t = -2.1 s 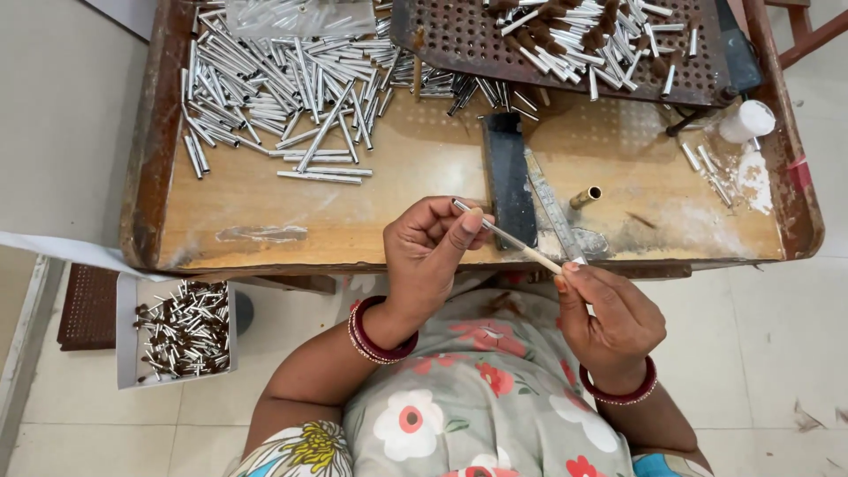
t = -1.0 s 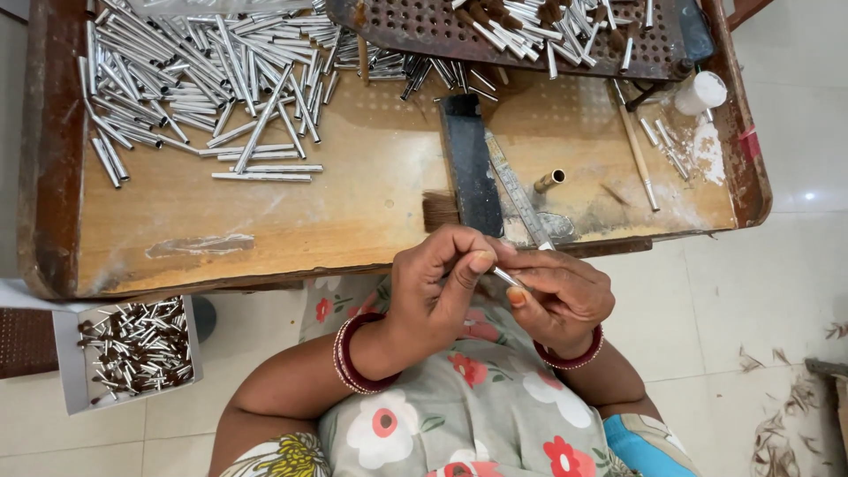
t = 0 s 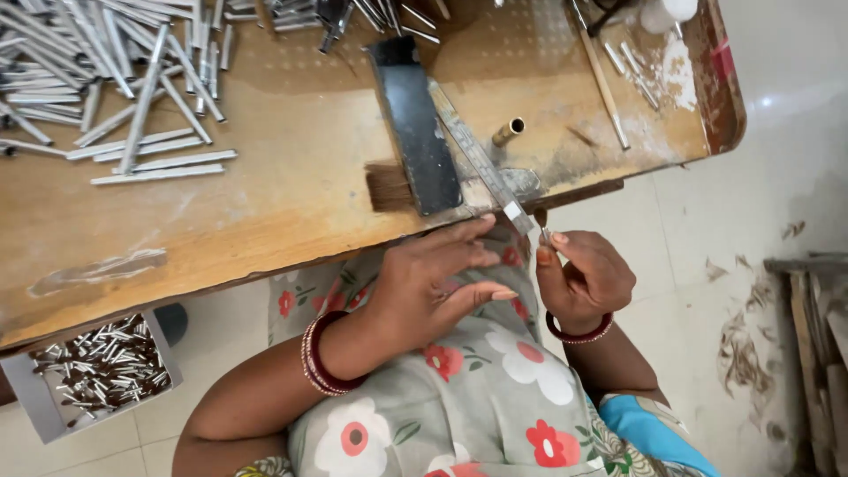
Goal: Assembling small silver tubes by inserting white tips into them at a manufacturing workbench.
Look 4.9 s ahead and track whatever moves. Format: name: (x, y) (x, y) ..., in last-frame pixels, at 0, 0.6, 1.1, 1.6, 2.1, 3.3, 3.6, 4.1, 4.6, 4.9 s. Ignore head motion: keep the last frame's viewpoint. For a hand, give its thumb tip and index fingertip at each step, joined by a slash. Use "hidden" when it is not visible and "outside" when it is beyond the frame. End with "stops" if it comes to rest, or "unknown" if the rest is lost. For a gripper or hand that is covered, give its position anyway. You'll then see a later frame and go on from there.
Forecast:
brass tube: (507, 131) (507, 131) (507, 131) (507, 131) (507, 131) (507, 131) (507, 131) (514, 112) (511, 117) (509, 119)
small silver tube: (545, 237) (536, 241) (491, 237) hidden hidden hidden hidden hidden hidden hidden
tuft of brown bristles: hidden hidden hidden hidden (434, 217) (448, 217) (481, 225) (531, 115) (526, 116) hidden
left hand: (496, 291)/(490, 256) (488, 279)/(468, 269) (487, 253)/(484, 243) (359, 193)/(342, 140) (414, 227)/(373, 138) (430, 222)/(414, 213) (464, 227)/(457, 232) (513, 148)/(500, 32) (490, 141)/(521, 45) (471, 135)/(466, 33)
right hand: (541, 247)/(557, 238) (546, 252)/(542, 243) (491, 283)/(497, 243) outside (437, 203)/(447, 183) (468, 213)/(478, 203) (461, 242)/(473, 200) (547, 103)/(543, 103) (528, 113)/(528, 107) (499, 188)/(526, 93)

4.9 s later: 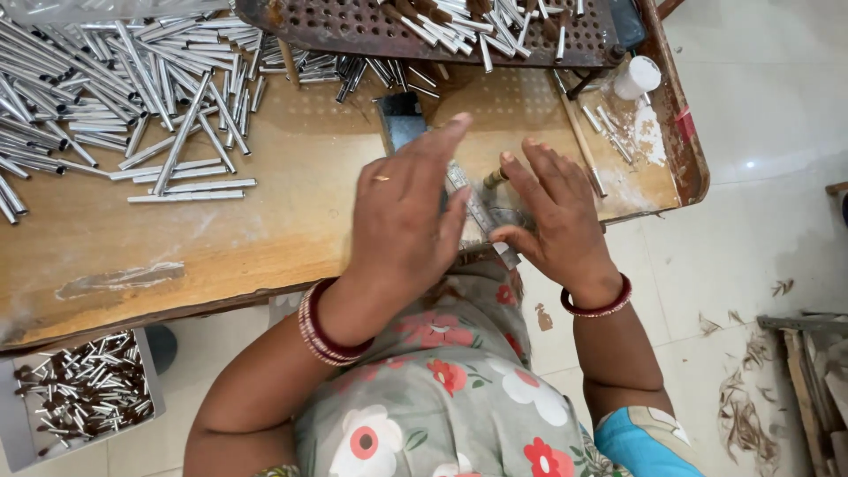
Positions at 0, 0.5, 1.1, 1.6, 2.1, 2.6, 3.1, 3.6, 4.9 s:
brass tube: (496, 178) (510, 165) (515, 168) (508, 165) (499, 176) (501, 168) stops
tuft of brown bristles: hidden hidden hidden hidden hidden (516, 236) (501, 249) (479, 252) (496, 269)
left hand: (463, 192)/(458, 117) (354, 203)/(343, 224) (360, 207)/(353, 209) (361, 206)/(352, 203) (361, 216)/(352, 213) (483, 237)/(490, 221) (480, 243)/(479, 254) (409, 234)/(394, 232) (445, 275)/(454, 258)
right hand: (489, 235)/(509, 157) (492, 183)/(503, 162) (494, 176)/(510, 169) (489, 178)/(505, 171) (504, 165)/(511, 163) (553, 231)/(544, 221) (498, 274)/(505, 228) (486, 246)/(491, 240) (516, 267)/(504, 256)

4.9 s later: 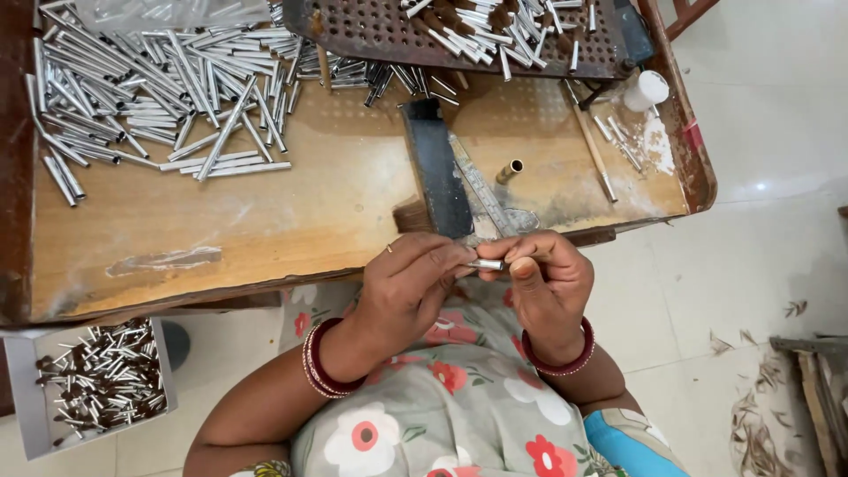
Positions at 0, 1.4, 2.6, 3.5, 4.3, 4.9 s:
wooden stick with metal tip: (592, 146) (592, 146) (592, 146) (461, 234) (578, 134) (578, 134)
small silver tube: (485, 264) (473, 268) (458, 215) (385, 199) (462, 260) (467, 279)
left hand: (457, 269)/(467, 251) (452, 277)/(454, 260) (461, 226)/(465, 216) (386, 208)/(393, 196) (464, 269)/(458, 248) (439, 251)/(449, 258)
right hand: (525, 262)/(514, 253) (503, 350)/(504, 236) (505, 216)/(518, 198) (493, 249)/(503, 244) (466, 277)/(473, 260) (473, 295)/(480, 277)

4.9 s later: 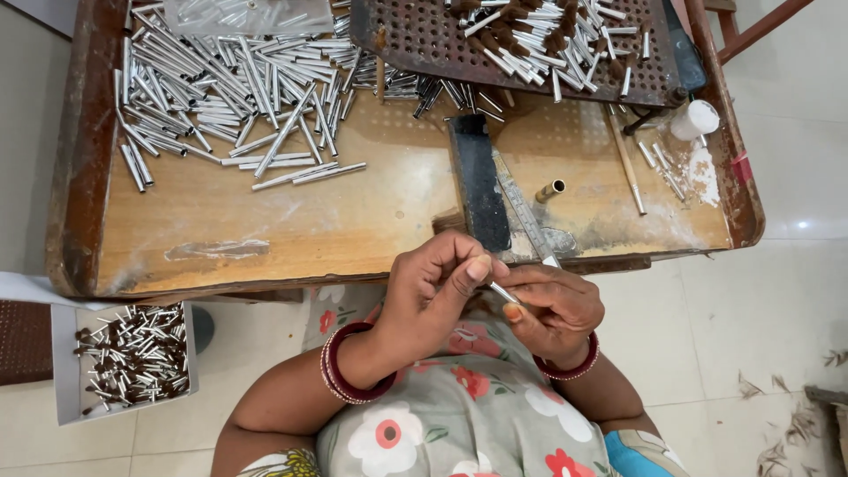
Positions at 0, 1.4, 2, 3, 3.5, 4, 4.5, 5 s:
small silver tube: (502, 291) (562, 296) (521, 199) hidden hidden hidden hidden hidden
tuft of brown bristles: (448, 223) (448, 223) hidden (441, 245) (463, 255) (491, 265) (523, 277) (571, 195)
left hand: (478, 262)/(486, 270) (521, 313)/(513, 304) (451, 226)/(446, 199) (383, 225)/(363, 186) (454, 246)/(444, 252) (481, 264)/(476, 273) (503, 268)/(500, 279) (538, 214)/(536, 141)
right hand: (506, 308)/(513, 291) (567, 302)/(572, 297) (529, 213)/(537, 203) (449, 253)/(452, 238) (473, 249)/(486, 247) (481, 276)/(491, 257) (517, 312)/(519, 256) (584, 192)/(582, 193)

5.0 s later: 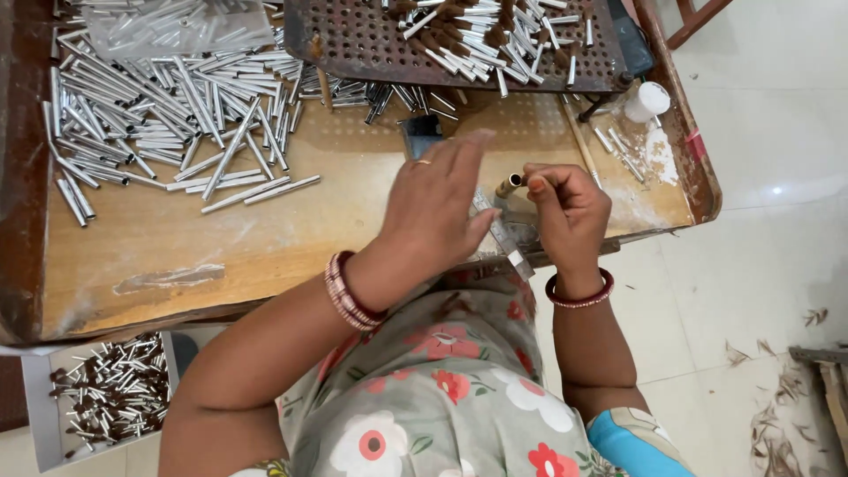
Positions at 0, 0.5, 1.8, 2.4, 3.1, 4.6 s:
brass tube: (509, 186) (511, 195) (530, 190) (525, 181) (522, 178) (503, 188)
tuft of brown bristles: (526, 180) (517, 196) hidden hidden hidden (514, 242)
left hand: (494, 203)/(481, 131) (506, 206)/(521, 145) (390, 204)/(381, 217) (389, 202)/(375, 195) (386, 207)/(370, 195) (496, 242)/(497, 243)
right hand: (539, 177)/(538, 177) (522, 194)/(521, 192) (509, 192)/(522, 176) (507, 192)/(526, 186) (504, 190)/(524, 181) (540, 239)/(534, 237)

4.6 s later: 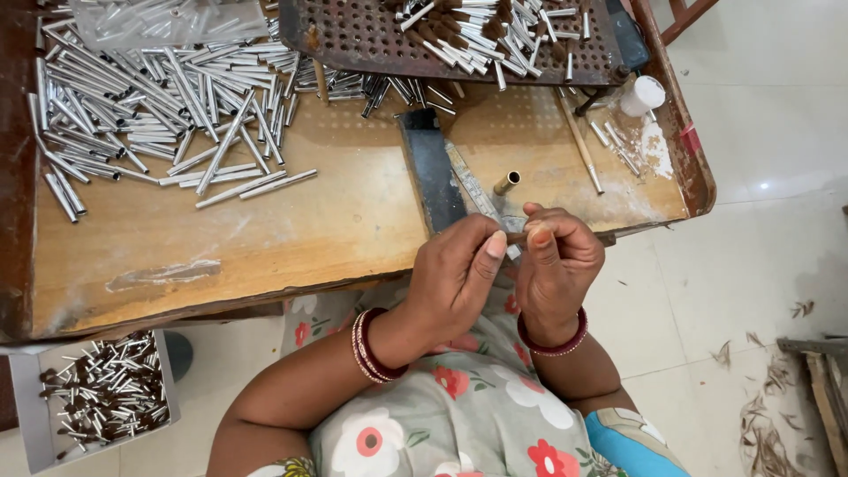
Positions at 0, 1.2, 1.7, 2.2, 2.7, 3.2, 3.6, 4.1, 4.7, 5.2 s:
wooden stick with metal tip: (582, 143) (582, 143) (582, 143) (582, 143) (582, 143) (582, 143) (582, 143) (582, 143) (534, 175) (460, 243)
small silver tube: hidden hidden hidden (486, 255) (485, 261) (474, 263) (476, 261) (462, 257) (394, 213) (399, 215)
tuft of brown bristles: (515, 237) (535, 236) (522, 240) (503, 256) (499, 262) (499, 265) (498, 261) hidden hidden hidden
left hand: (499, 237)/(499, 238) (274, 113)/(281, 113) (291, 119)/(282, 88) (464, 261)/(476, 241) (456, 267)/(475, 249) (463, 267)/(467, 253) (468, 268)/(467, 256) (462, 267)/(460, 243) (390, 220)/(396, 209) (397, 221)/(401, 218)
right hand: (542, 234)/(536, 232) (556, 231)/(559, 218) (537, 230)/(540, 221) (526, 253)/(513, 247) (507, 259)/(501, 253) (476, 293)/(489, 248) (509, 297)/(522, 224) (492, 280)/(492, 256) (557, 208)/(563, 201) (502, 261)/(504, 251)

